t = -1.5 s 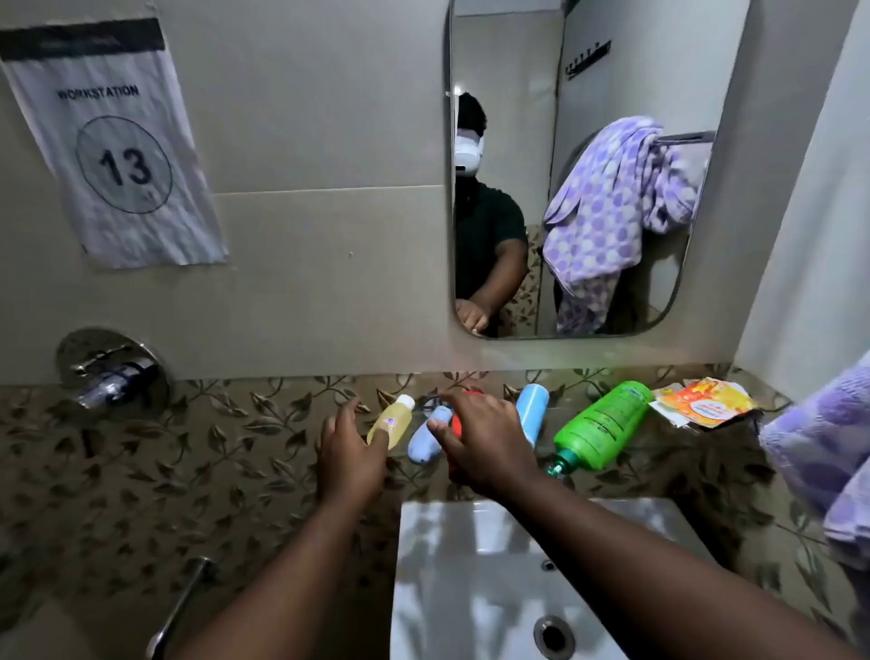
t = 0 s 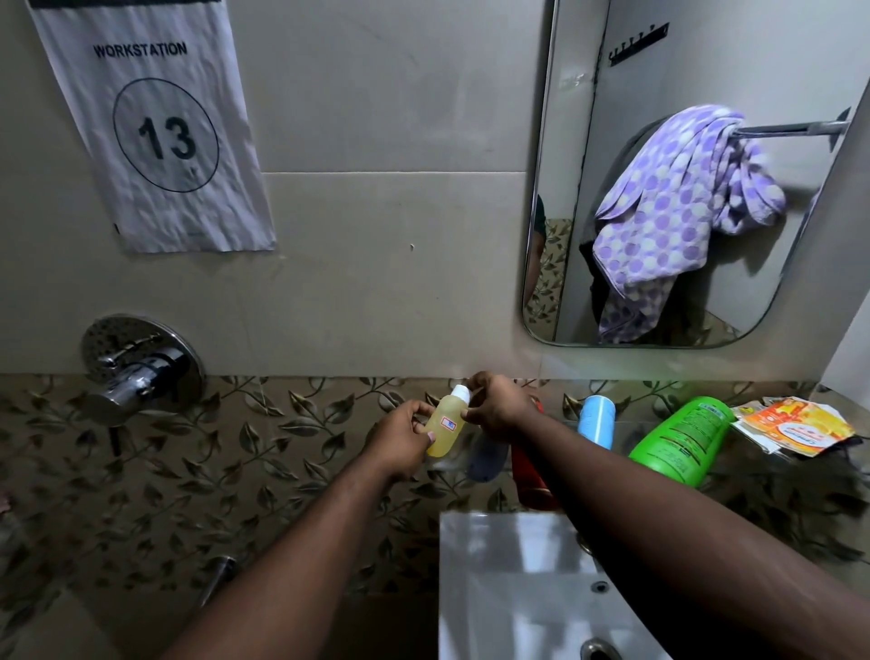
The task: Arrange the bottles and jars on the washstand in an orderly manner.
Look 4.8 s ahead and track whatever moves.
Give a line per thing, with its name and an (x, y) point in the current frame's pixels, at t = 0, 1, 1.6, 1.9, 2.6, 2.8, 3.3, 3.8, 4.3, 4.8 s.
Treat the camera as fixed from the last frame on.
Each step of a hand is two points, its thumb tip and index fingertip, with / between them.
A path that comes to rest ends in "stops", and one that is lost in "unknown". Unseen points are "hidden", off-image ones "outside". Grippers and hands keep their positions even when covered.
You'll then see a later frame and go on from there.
small yellow squeeze bottle: (446, 422) (456, 398) (471, 394) stops
small lavender-blue squeeze bottle: (487, 456) (487, 456) (487, 456) (497, 441) (510, 415) (507, 414) (504, 421) stops
red shampoo bottle: (530, 474) (530, 474) (530, 474) (530, 474) (530, 474) (530, 474) (530, 474) (553, 449) (578, 401) (571, 389)
left hand: (429, 436)/(435, 420) (439, 408)/(441, 401) (446, 445)/(452, 422) (492, 512)/(505, 462) (501, 414)/(516, 396) (496, 416)/(504, 403) (481, 446)/(499, 411) (537, 486)/(548, 472) (563, 383)/(561, 360) (560, 354)/(548, 322)
right hand: (460, 420)/(464, 395) (455, 399)/(457, 377) (507, 407)/(495, 391) (535, 426)/(523, 407) (508, 425)/(523, 420) (506, 420)/(516, 408) (555, 430)/(532, 406) (563, 517)/(547, 458) (564, 403)/(566, 375) (563, 371)/(565, 349)

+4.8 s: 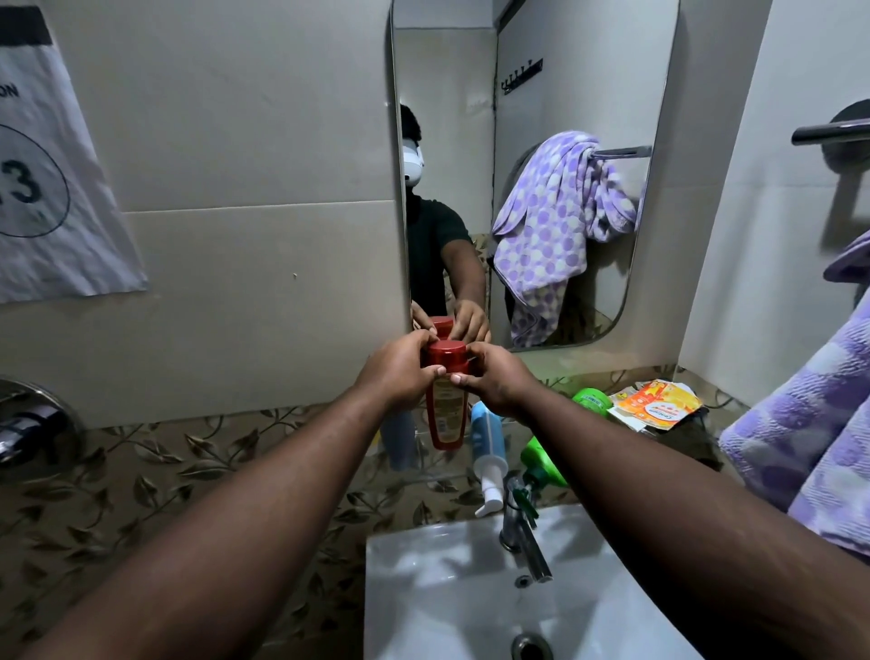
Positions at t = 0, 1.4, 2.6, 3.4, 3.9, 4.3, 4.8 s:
light blue pump bottle: (488, 442) (506, 391) stops
green pump bottle: (560, 438) (560, 438) (560, 438) (570, 436) (566, 383) (554, 374) (550, 370)
left hand: (445, 365)/(435, 336) (514, 373)/(503, 373) (525, 457)/(511, 434) (556, 475)/(546, 464) (535, 411)/(528, 409) (575, 436)/(543, 391) (589, 452)/(547, 394)
right hand: (451, 380)/(454, 360) (493, 424)/(498, 383) (548, 393)/(530, 379) (564, 487)/(558, 427) (556, 392)/(569, 355) (555, 375)/(554, 340) (552, 395)/(545, 364)

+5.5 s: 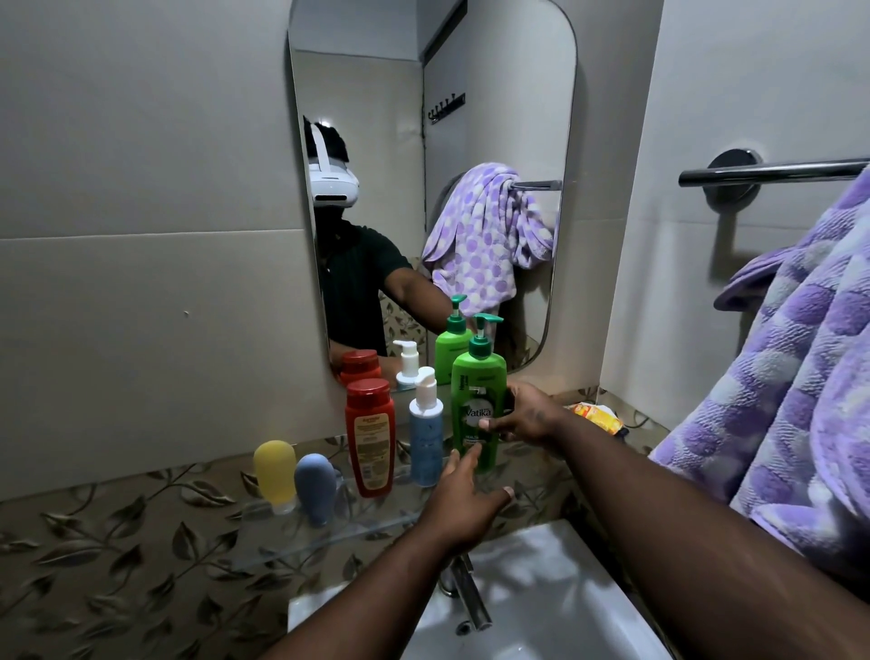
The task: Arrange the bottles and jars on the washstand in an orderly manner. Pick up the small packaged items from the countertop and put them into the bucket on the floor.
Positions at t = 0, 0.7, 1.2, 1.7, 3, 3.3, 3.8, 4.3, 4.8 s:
bunch of orange and white packets: (595, 418) (595, 418) (595, 418) (595, 418) (646, 528) outside hidden outside outside
left hand: (514, 490)/(478, 436) (516, 493)/(481, 442) (518, 497)/(486, 453) (548, 449)/(532, 441) (562, 511)/(555, 534) outside outside outside outside
right hand: (481, 428)/(479, 407) (485, 428)/(480, 405) (510, 405)/(502, 381) (641, 426)/(638, 429) (592, 541)/(601, 524) outside outside outside outside

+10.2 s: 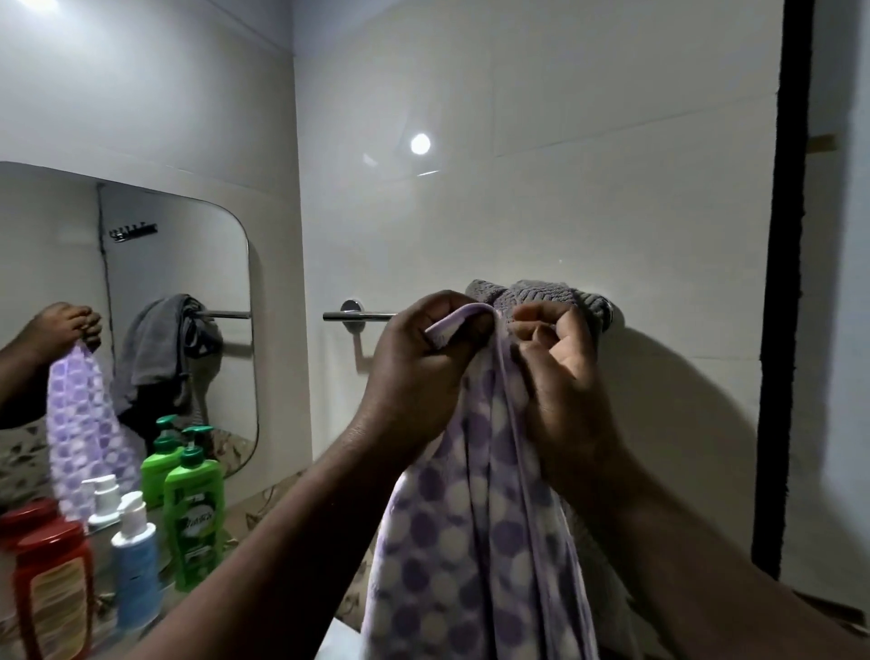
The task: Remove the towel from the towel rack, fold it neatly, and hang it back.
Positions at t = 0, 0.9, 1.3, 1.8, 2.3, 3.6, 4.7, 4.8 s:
purple polka-dot towel: (476, 504) (503, 538) (513, 548) (503, 534) (469, 537) (442, 559) (420, 573) (419, 587)
left hand: (487, 321)/(496, 324) (468, 418)/(476, 408) (506, 427)/(505, 411) (498, 405)/(478, 383) (482, 367)/(475, 367) (352, 401)/(378, 388) (382, 361)/(365, 388) (376, 383)/(354, 407)
right hand: (511, 333)/(511, 320) (484, 428)/(459, 418) (504, 377)/(504, 385) (505, 388)/(486, 385) (527, 511)/(498, 507) (468, 451)/(461, 456) (505, 585)/(503, 575) (538, 573)/(524, 553)

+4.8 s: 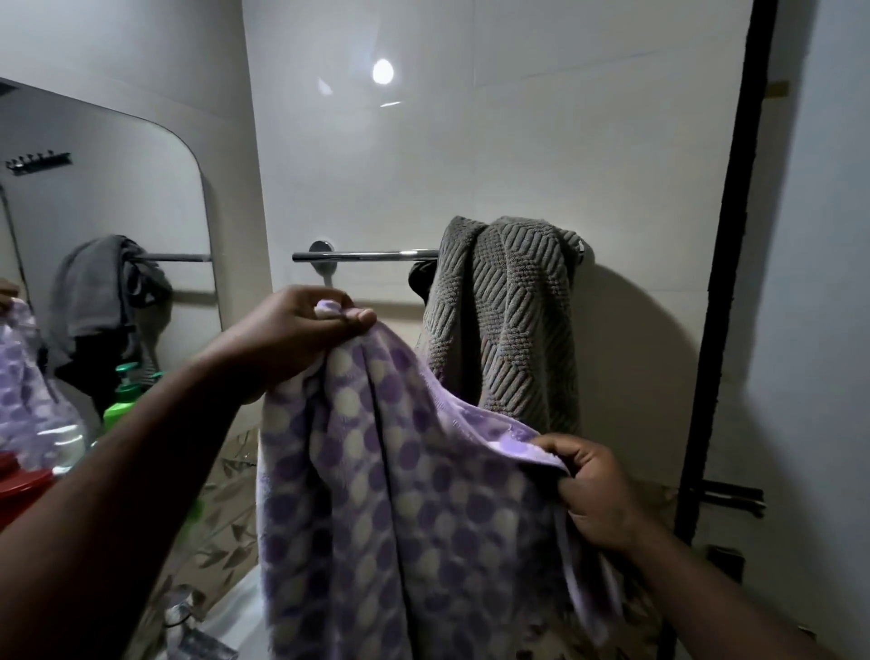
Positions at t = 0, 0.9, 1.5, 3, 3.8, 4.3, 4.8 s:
purple polka-dot towel: (408, 504) (458, 495) (441, 498) (464, 505) (501, 524) (456, 505) (518, 481)
left hand: (376, 310)/(355, 334) (478, 336)/(455, 346) (468, 342)/(435, 340) (441, 347)/(417, 369) (497, 426)/(502, 407) (444, 377)/(425, 390) (428, 343)/(421, 342)
right hand: (523, 474)/(514, 458) (520, 448)/(507, 435) (471, 437)/(469, 411) (523, 432)/(510, 437) (476, 399)/(464, 405) (581, 417)/(570, 427) (579, 336)/(571, 308)

